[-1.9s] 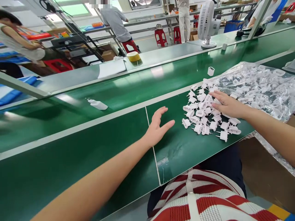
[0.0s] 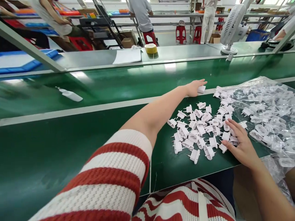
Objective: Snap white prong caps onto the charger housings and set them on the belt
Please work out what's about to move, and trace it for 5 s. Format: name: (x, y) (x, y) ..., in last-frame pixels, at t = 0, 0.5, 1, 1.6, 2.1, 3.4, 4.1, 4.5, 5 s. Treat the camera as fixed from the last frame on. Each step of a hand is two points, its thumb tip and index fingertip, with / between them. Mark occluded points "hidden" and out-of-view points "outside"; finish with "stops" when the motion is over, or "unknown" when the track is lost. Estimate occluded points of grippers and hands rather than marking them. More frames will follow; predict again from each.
white charger housing: (201, 90) (170, 106) (135, 139) (141, 133) (143, 138) (145, 141) (150, 142) (147, 144) (145, 149)
white prong cap: hidden hidden (176, 130) (178, 120) (173, 130) (169, 132) (164, 120) (162, 134) (154, 144)
left hand: (196, 96)/(207, 84) (176, 107)/(178, 94) (160, 141)/(164, 123) (158, 135)/(166, 123) (162, 144)/(168, 131) (166, 144)/(166, 133) (166, 148)/(170, 130) (168, 151)/(165, 136) (166, 150)/(165, 145)
right hand: (223, 139)/(225, 122) (210, 138)/(204, 132) (177, 135)/(175, 127) (182, 121)/(172, 120) (177, 127)/(168, 128) (168, 130)/(170, 132) (167, 123)/(159, 110) (165, 136)/(162, 130) (160, 143)/(152, 140)

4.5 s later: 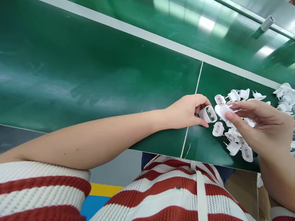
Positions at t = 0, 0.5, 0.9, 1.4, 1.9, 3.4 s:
white charger housing: (208, 114) (199, 118) (197, 117) (196, 117) (196, 117) (194, 19)
white prong cap: (224, 111) (203, 117) (196, 117) (193, 117) (191, 117) (193, 9)
left hand: (208, 128)/(210, 112) (207, 126)/(206, 121) (207, 124)/(206, 121) (207, 125)/(206, 122) (208, 125)/(206, 122) (203, 40)/(193, 8)
right hand: (226, 115)/(229, 107) (215, 120)/(212, 113) (216, 121)/(212, 114) (219, 122)/(212, 116) (219, 121)/(213, 118) (232, 125)/(234, 107)

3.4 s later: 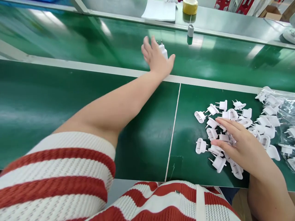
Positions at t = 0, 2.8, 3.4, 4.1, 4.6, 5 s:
white charger housing: (164, 54) (86, 51) stops
white prong cap: (162, 47) (76, 43) stops
white prong cap: hidden hidden (208, 121) (213, 122) (209, 135) (209, 135)
left hand: (179, 65)/(164, 44) (203, 131)/(204, 111) (203, 134)/(206, 130) (198, 139)/(201, 130) (208, 133)/(202, 139) (207, 136)/(203, 139)
right hand: (213, 140)/(215, 120) (225, 151)/(225, 132) (214, 134)/(216, 127) (214, 129)/(215, 123) (207, 145)/(214, 132) (207, 146)/(215, 132)

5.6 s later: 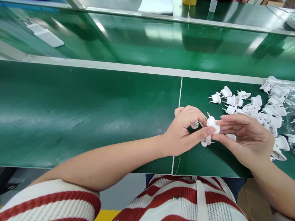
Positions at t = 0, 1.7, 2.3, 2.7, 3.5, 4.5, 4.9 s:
white prong cap: (213, 125) (220, 132) (218, 138) (216, 130) (191, 104) (193, 111) (193, 111)
white prong cap: hidden hidden hidden hidden (220, 130) (216, 133) (208, 124)
left hand: (214, 128)/(207, 130) (220, 141)/(222, 134) (224, 155)/(224, 141) (220, 140)/(222, 132) (194, 113)/(195, 100) (217, 138)/(216, 126) (200, 116)/(204, 115)
right hand: (212, 138)/(223, 119) (219, 136)/(220, 129) unknown

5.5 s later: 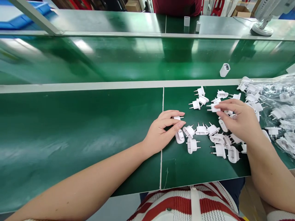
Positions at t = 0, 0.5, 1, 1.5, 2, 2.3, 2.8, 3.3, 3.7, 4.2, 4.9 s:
white charger housing: (224, 70) (224, 70) (224, 70) (224, 70) (191, 69) (185, 72) (154, 126) (179, 136) (182, 137) (181, 137) (183, 136)
white prong cap: (215, 107) (218, 106) (205, 122) (209, 124) (211, 120) (217, 109) (184, 152) (197, 133) (191, 134) (180, 137) (182, 136)
left hand: (183, 123)/(186, 126) (182, 121)/(183, 124) (198, 125)/(199, 118) (208, 117)/(207, 126) (196, 73)/(186, 67) (188, 74)/(184, 73) (168, 132)/(158, 120) (182, 147)/(185, 125) (180, 146)/(184, 136) (180, 146)/(181, 137) (181, 145)/(181, 139)
right hand: (218, 110)/(213, 108) (226, 103)/(220, 110) (213, 121)/(205, 122) (217, 128)/(206, 121) (210, 121)/(207, 118) (223, 109)/(218, 109) (184, 161)/(183, 154) (196, 137)/(195, 131) (192, 141)/(192, 134) (182, 139)/(172, 138) (184, 140)/(172, 138)

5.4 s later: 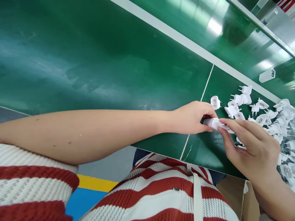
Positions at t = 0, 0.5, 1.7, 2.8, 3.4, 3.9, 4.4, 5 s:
white charger housing: (209, 123) (208, 122) (207, 88) (175, 8) stops
white prong cap: (217, 124) (216, 123) (212, 79) outside stops
white charger housing: (267, 76) (267, 76) (267, 76) (231, 49) (216, 118) (216, 117) stops
white prong cap: (215, 103) (215, 103) (215, 103) (221, 119) (233, 121) (231, 124) (236, 114) (232, 117)
left hand: (212, 130)/(215, 126) (213, 131)/(216, 126) (219, 92)/(218, 83) (227, 56)/(226, 42) (210, 128)/(214, 108) (213, 125)/(214, 116) (212, 123)/(214, 116) (207, 131)/(221, 112)
right hand: (224, 130)/(218, 120) (223, 126)/(217, 120) (220, 117)/(218, 102) (223, 118)/(222, 108) (235, 128)/(233, 108) (227, 134)/(232, 112) (230, 124)/(239, 106) (243, 115)/(239, 107)

